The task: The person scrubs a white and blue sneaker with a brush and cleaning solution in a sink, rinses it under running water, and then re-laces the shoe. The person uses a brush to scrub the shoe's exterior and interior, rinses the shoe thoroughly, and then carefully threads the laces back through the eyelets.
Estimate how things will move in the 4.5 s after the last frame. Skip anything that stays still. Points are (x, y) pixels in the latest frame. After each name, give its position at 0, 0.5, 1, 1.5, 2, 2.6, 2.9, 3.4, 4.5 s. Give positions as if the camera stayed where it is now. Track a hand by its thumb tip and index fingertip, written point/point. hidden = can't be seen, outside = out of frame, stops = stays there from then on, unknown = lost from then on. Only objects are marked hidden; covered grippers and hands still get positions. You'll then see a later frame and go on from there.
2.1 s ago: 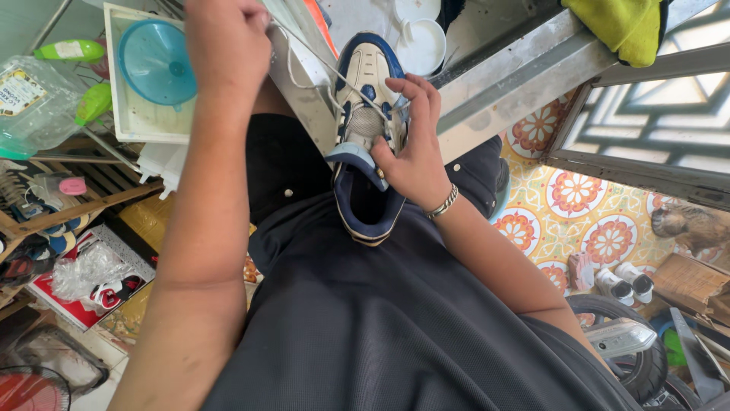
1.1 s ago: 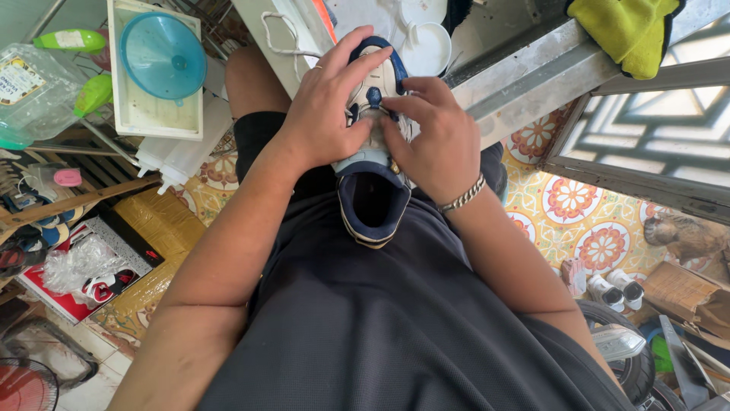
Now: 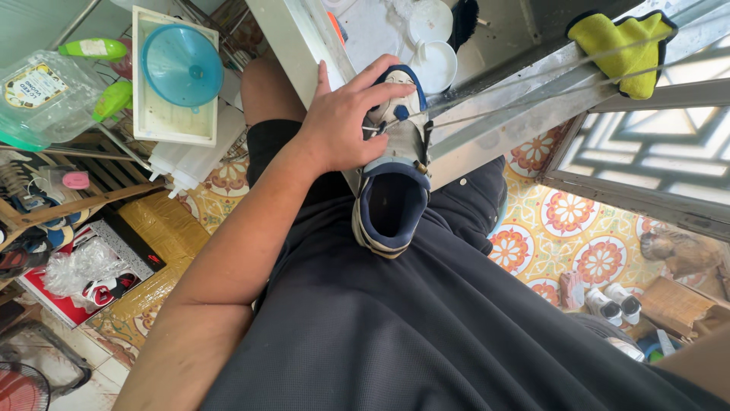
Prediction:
white shoelace: (513, 94) (433, 116) (378, 129) (370, 131) (376, 122) (408, 122) (403, 124) (420, 125) (389, 113)
left hand: (381, 138)/(409, 92) (384, 137)/(370, 121) (379, 143)/(370, 125) (382, 143)/(369, 126) (373, 128)/(369, 130) (377, 131)/(369, 126) (381, 134)/(377, 123) (409, 133)/(409, 118) (387, 136)/(383, 100)
right hand: (694, 13)/(708, 10) (426, 124)/(435, 99) (391, 131)/(393, 124) (384, 127)/(387, 126) (389, 120)/(391, 125) (422, 107)/(421, 103) (426, 131)/(427, 110) (414, 140)/(425, 95) (419, 103)/(420, 105)

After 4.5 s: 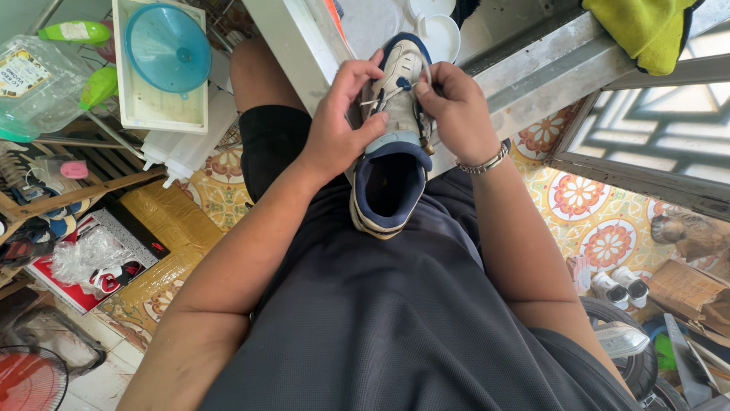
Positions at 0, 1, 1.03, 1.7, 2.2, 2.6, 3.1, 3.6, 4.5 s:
white and blue sneaker: (395, 137) (392, 142) (392, 142) (390, 143) (395, 139) (394, 139) (401, 129) (358, 92) (368, 90)
white shoelace: (388, 97) (386, 95) (386, 94) (416, 79) (450, 83) (497, 86) (564, 27) (445, 22) (454, 6)
left hand: (385, 121)/(380, 83) (378, 106)/(380, 102) (377, 106)/(379, 103) (368, 102)/(371, 112) (377, 118)/(380, 82) (367, 116)/(401, 87) (387, 173)/(390, 104) (331, 132)/(303, 75) (348, 179)/(352, 154)
right hand: (419, 85)/(420, 87) (382, 95)/(391, 103) (382, 95)/(390, 104) (400, 78)/(398, 96) (458, 75)/(480, 49) (551, 69)/(595, 51) (629, 16)/(690, 9) (445, 24)/outside (419, 40)/(421, 28)

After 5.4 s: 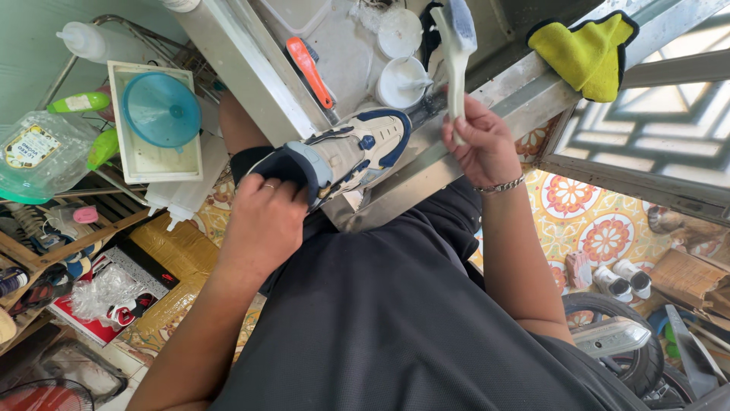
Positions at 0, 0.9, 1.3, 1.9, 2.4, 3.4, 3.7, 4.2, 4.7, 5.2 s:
white and blue sneaker: (340, 158) (373, 136) (369, 136) (363, 141) (366, 136) (371, 134) stops
white scrubbing brush: (457, 63) (442, 112) (417, 127) (410, 136) (394, 160) (415, 148) (407, 163) (421, 155) (420, 159) (390, 199)
left hand: (306, 210)/(299, 208) (388, 186)/(359, 131) (386, 191)/(359, 144) (375, 191)/(363, 124) (374, 193)/(363, 126) (388, 197)/(368, 130) (393, 198)/(370, 137) (396, 205)/(366, 135) (397, 212)/(364, 127) (401, 213)/(359, 124)
right hand: (458, 121)/(449, 92) (446, 143)/(451, 106) (430, 148)/(421, 113) (411, 156)/(409, 126) (411, 168)/(405, 138) (413, 182)/(405, 156) (413, 190)/(403, 161) (417, 188)/(408, 159) (419, 185)/(411, 157) (413, 198)/(401, 171)

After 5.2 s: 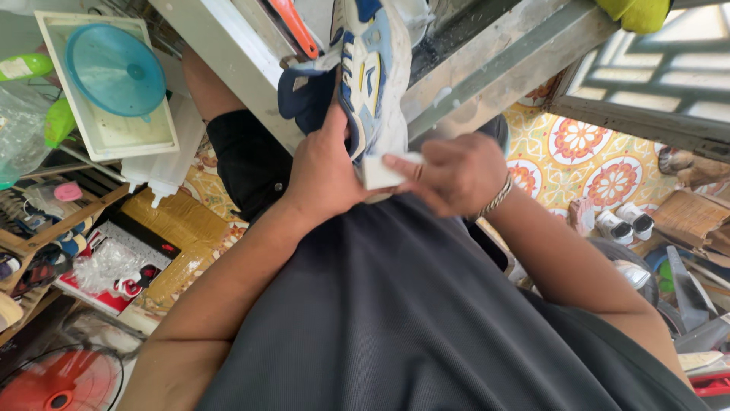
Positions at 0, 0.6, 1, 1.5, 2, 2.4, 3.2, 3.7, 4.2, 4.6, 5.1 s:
white and blue sneaker: (365, 91) (367, 94) (366, 87) (365, 93) (372, 94) (373, 85) (359, 81) (353, 58) (352, 55) (349, 58) (345, 54)
white scrubbing brush: (390, 170) (400, 114) (373, 155) (386, 129) (419, 108) (397, 151) (414, 128) (406, 137) (415, 125) (432, 111) (419, 124)
left hand: (403, 186)/(348, 85) (397, 181)/(363, 122) (399, 178)/(353, 98) (389, 161)/(371, 66) (389, 166)/(365, 75) (389, 170)/(367, 105) (402, 185)/(380, 122) (408, 151)/(375, 82) (408, 152)/(374, 79) (403, 158)/(371, 72) (396, 156)/(365, 70)
right hand: (416, 167)/(400, 137) (400, 147)/(388, 112) (400, 152)/(385, 126) (400, 149)/(390, 114) (416, 146)/(408, 113) (421, 151)/(410, 120) (423, 161)/(414, 125) (425, 142)/(417, 112) (426, 146)/(416, 112) (433, 139)/(426, 106) (428, 143)/(422, 108)

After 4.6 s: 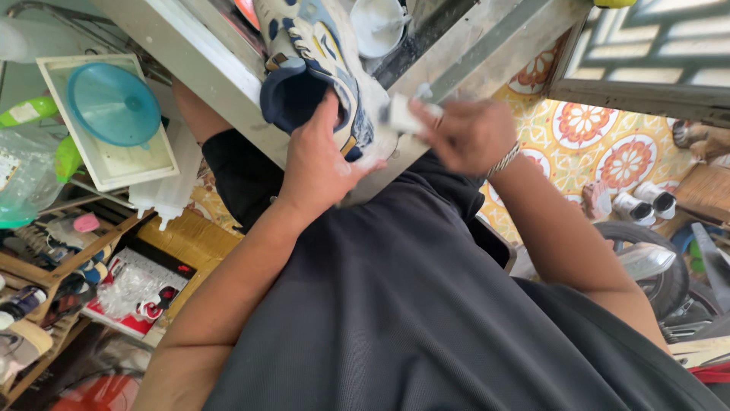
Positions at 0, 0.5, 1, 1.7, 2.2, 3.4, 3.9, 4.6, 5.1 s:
white scrubbing brush: (411, 115) (399, 129) (403, 137) (406, 126) (416, 113) (412, 139) (403, 137) (395, 146) (417, 119)
left hand: (386, 164)/(344, 86) (380, 163)/(339, 84) (379, 160)/(351, 117) (374, 153)/(346, 117) (370, 162)/(339, 120) (357, 158)/(337, 108) (357, 158)/(337, 108) (351, 162)/(339, 114) (369, 144)/(358, 123)
right hand: (416, 143)/(403, 112) (411, 147)/(399, 114) (417, 148)/(408, 114) (409, 156)/(405, 123) (419, 145)/(418, 110) (417, 159)/(415, 128) (411, 156)/(407, 122) (404, 163)/(398, 129) (420, 144)/(422, 112)

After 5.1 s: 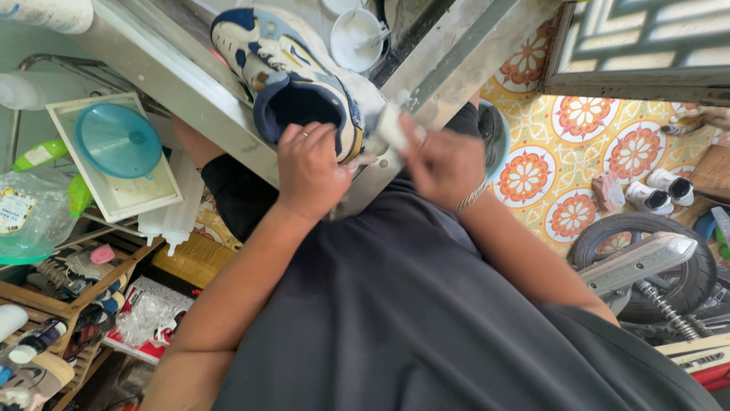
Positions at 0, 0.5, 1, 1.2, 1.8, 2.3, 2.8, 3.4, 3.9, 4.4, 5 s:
white and blue sneaker: (297, 87) (314, 76) (307, 90) (303, 92) (295, 108) (295, 110) (294, 115) (321, 125) (320, 120) (317, 113) (317, 112)
white scrubbing brush: (396, 128) (426, 92) (441, 70) (433, 73) (404, 91) (402, 72) (393, 97) (412, 95) (405, 84) (388, 95) (384, 86)
left hand: (354, 155)/(340, 137) (384, 129)/(362, 102) (376, 127)/(363, 101) (373, 126)/(355, 103) (366, 126)/(344, 111) (365, 119)/(338, 107) (356, 112)/(334, 99) (376, 66)/(355, 86) (368, 55)/(361, 68) (364, 42)/(352, 47) (362, 38)/(358, 49)
right hand: (402, 151)/(400, 120) (420, 134)/(426, 95) (431, 120)/(439, 75) (430, 114)/(438, 70) (408, 130)/(411, 84) (403, 122)/(404, 79) (398, 120)/(400, 79) (412, 128)/(410, 93) (403, 119)/(402, 84) (394, 120)/(392, 85) (380, 126)/(375, 91)

